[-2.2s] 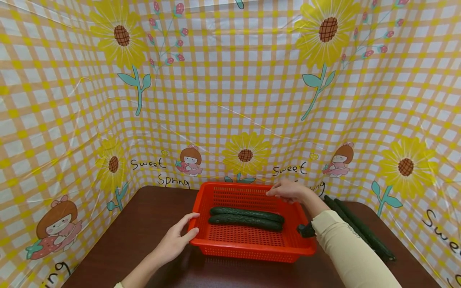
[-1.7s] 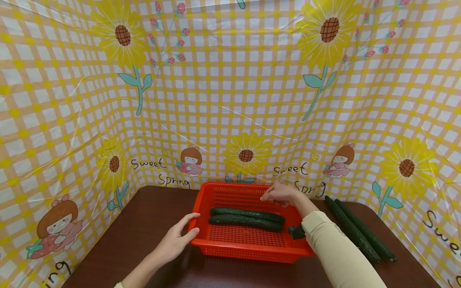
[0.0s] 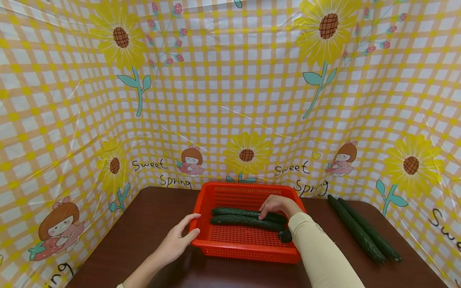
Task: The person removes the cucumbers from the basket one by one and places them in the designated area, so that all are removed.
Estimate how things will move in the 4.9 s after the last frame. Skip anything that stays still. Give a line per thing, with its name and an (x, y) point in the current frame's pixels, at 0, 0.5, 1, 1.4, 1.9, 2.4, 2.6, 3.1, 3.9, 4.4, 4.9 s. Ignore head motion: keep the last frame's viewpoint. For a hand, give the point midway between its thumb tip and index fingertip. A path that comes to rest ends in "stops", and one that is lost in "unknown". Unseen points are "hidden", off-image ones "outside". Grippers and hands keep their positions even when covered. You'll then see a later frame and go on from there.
dark green cucumber: (249, 213) (249, 213) (249, 213) (250, 212) (251, 210) (254, 208) (256, 206) (260, 201) (268, 187) (276, 184) (292, 185)
right hand: (271, 214) (272, 215) (272, 215) (271, 213) (272, 210) (277, 206) (280, 204) (282, 198) (288, 189) (298, 189) (313, 192)

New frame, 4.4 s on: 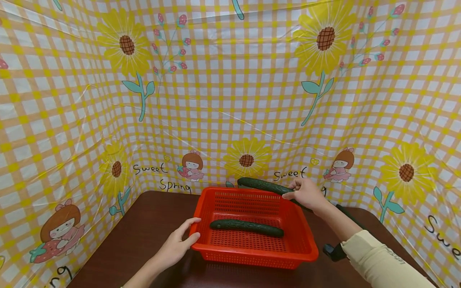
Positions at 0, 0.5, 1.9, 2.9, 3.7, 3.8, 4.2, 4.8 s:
dark green cucumber: (275, 189) (290, 190) (328, 207) (342, 222) (345, 230) (345, 231) (344, 234) (342, 234)
right hand: (297, 194) (312, 197) (339, 210) (350, 228) (356, 235) unknown

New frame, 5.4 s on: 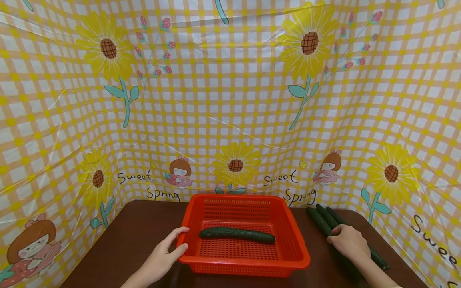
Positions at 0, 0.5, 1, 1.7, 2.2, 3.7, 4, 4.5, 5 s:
right hand: (339, 235) (324, 224) (308, 214) (286, 205) (271, 208) (261, 222) (261, 224) (261, 230) (262, 234)

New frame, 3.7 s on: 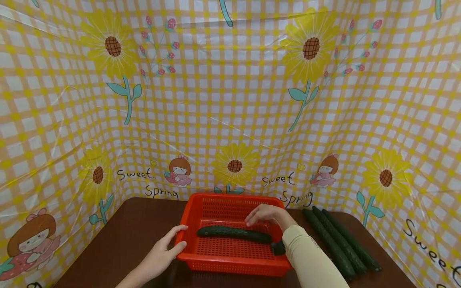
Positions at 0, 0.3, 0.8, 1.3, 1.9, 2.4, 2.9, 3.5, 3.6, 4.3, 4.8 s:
dark green cucumber: (235, 233) (235, 233) (235, 233) (235, 232) (235, 233) (235, 231) (233, 227) (233, 223) (234, 222) (239, 211) (243, 206)
right hand: (258, 221) (258, 224) (258, 230) (259, 234) (261, 234) (262, 232) (260, 226) (260, 221) (260, 220) (266, 209) (270, 205)

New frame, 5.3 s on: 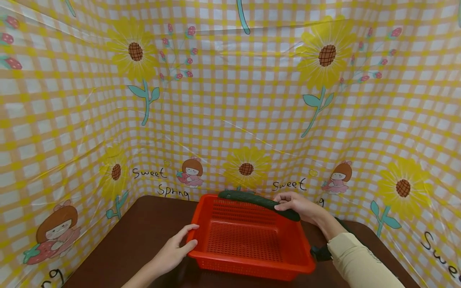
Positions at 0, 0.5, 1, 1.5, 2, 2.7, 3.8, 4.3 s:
dark green cucumber: (260, 201) (272, 189) (287, 185) (301, 188) (311, 199) (325, 214) (331, 236) (329, 245)
right hand: (287, 205) (294, 198) (306, 195) (317, 198) unknown

